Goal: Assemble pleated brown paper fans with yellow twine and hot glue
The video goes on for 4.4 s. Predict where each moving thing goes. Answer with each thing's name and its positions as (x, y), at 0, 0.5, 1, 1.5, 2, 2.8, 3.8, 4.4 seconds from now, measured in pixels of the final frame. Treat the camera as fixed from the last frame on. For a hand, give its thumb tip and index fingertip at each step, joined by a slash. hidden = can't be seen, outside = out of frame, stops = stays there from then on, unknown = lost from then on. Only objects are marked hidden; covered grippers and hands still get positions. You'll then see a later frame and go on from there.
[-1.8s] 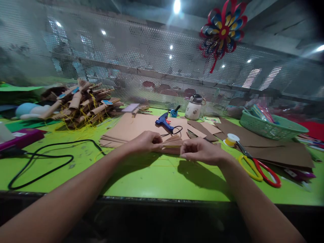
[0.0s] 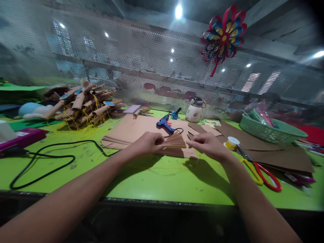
left hand: (166, 146)/(163, 146) (168, 146)/(166, 143) (171, 149)/(171, 144) (167, 139)/(169, 138) (165, 137)/(169, 136) (166, 142)/(166, 139) (172, 151)/(178, 147) (176, 148)/(181, 147)
right hand: (188, 144)/(193, 151) (180, 140)/(183, 148) (181, 138)/(183, 145) (180, 139)/(183, 146) (179, 141)/(185, 148) (180, 140)/(183, 146) (179, 139)/(183, 145) (179, 137)/(183, 144)

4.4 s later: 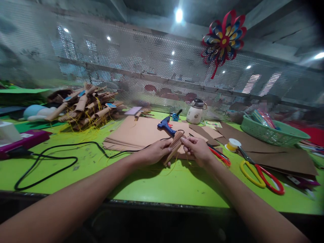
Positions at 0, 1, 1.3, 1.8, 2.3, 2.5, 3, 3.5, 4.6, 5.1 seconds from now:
length of yellow twine: (175, 164) (175, 165) (174, 164) (173, 165) (181, 163) (181, 163) (182, 162) (178, 161) (176, 142) (177, 140)
left hand: (177, 149)/(182, 148) (180, 150)/(183, 150) (178, 151)/(180, 152) (175, 150)/(176, 154) (177, 150)/(178, 153) (177, 150)/(178, 152) (175, 150)/(178, 148) (175, 147)/(177, 149) stops
right hand: (181, 138)/(185, 145) (181, 139)/(183, 145) (179, 140)/(183, 147) (182, 145)/(181, 147) (180, 149)/(180, 150) (177, 151)/(176, 150) (177, 149)/(178, 148) (176, 147)/(178, 150) (181, 129)/(181, 132) (184, 131)/(183, 132)

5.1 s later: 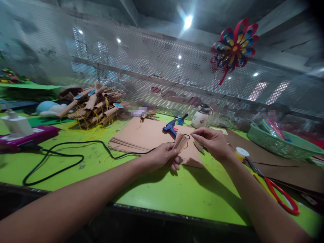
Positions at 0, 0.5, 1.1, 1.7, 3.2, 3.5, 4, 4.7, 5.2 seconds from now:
pleated brown paper fan: (178, 146) (180, 144) (182, 141) (186, 143) (186, 142) (185, 141) (170, 129) (168, 130) (166, 130)
length of yellow twine: (184, 145) (173, 155) (186, 143) (189, 141) (191, 142) (191, 142) (166, 146) (162, 156) (153, 172)
right hand: (193, 137)/(191, 137) (179, 143)/(176, 144) (187, 130)/(184, 132) (191, 130)/(189, 131) (196, 132)/(195, 134) (197, 134)/(195, 135) (168, 158)/(168, 162) (163, 158)/(162, 172) (163, 160)/(163, 176)

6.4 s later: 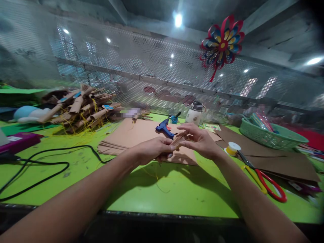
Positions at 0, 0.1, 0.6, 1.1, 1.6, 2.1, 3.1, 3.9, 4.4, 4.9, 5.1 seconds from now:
pleated brown paper fan: (176, 142) (176, 143) (176, 145) (175, 140) (177, 132) (172, 130) (168, 124) (178, 135) (175, 146) (175, 125) (170, 126)
length of yellow twine: (158, 180) (158, 180) (156, 179) (157, 170) (159, 172) (158, 164) (157, 159) (167, 165) (168, 166) (177, 158) (173, 161)
left hand: (179, 151)/(175, 154) (179, 151)/(177, 155) (183, 151)/(180, 157) (177, 144)/(175, 149) (173, 137)/(172, 144) (173, 133)/(173, 140) (168, 128)/(170, 135) (173, 143)/(172, 145) (169, 150)/(168, 153) (167, 126)/(167, 129) (180, 138)/(182, 141)
right hand: (182, 143)/(177, 129) (182, 144)/(177, 129) (183, 143)/(180, 140) (183, 137)/(183, 137) (191, 124)/(180, 130) (161, 163)/(160, 165) (160, 163)/(159, 173) (195, 134)/(190, 122) (182, 148)/(184, 154) (181, 136)/(181, 142) (176, 136)/(174, 141)

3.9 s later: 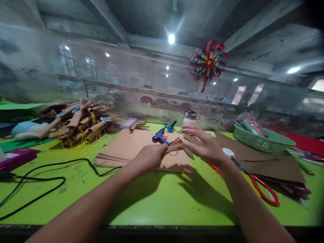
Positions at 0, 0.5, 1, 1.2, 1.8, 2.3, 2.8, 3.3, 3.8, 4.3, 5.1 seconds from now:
pleated brown paper fan: (173, 144) (171, 155) (169, 135) (165, 136) (165, 136) (165, 141) (176, 147) (178, 149) (184, 148) (171, 143) (174, 148)
length of yellow twine: (163, 174) (165, 175) (173, 167) (169, 170) (170, 173) (173, 148) (181, 171) (190, 175) (192, 177) (185, 177) (178, 175)
left hand: (169, 152)/(168, 154) (165, 159)/(164, 162) (162, 137)/(162, 139) (175, 148)/(177, 150) (169, 142)/(174, 145) (167, 143)/(171, 150) (176, 153)/(177, 159) (177, 154)/(177, 162) (177, 156)/(179, 162) (171, 146)/(173, 149) (173, 151)/(174, 157)
right hand: (187, 143)/(183, 132) (177, 157)/(180, 162) (176, 145)/(176, 151) (171, 145)/(169, 150) (166, 148)/(165, 152) (177, 142)/(178, 149) (181, 142)/(178, 134) (183, 144)/(177, 137) (192, 144)/(183, 148) (175, 149)/(171, 153) (180, 144)/(178, 133)

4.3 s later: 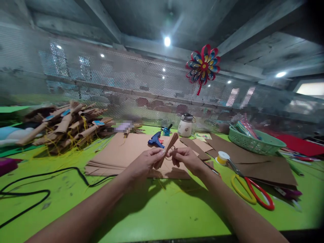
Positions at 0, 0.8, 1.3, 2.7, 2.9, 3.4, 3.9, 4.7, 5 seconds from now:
pleated brown paper fan: (167, 150) (170, 154) (171, 158) (170, 155) (170, 155) (169, 156) (169, 156) (169, 159) (170, 159)
length of yellow twine: (182, 186) (175, 184) (177, 187) (174, 184) (175, 185) stops
left hand: (167, 153)/(170, 156) (170, 158)/(170, 164) (171, 160)/(173, 166) (170, 158)/(169, 168) (172, 160)/(168, 169) (168, 159)/(167, 169) (172, 160)/(170, 170) (173, 162)/(170, 171) (173, 162)/(169, 172)
right hand: (172, 155)/(168, 159) (177, 150)/(174, 139) (178, 149)/(171, 145) (171, 157)/(170, 150) (170, 157)/(170, 151) (169, 159)/(167, 150) (169, 159)/(167, 150) (169, 155)/(168, 152) (173, 150)/(169, 153)

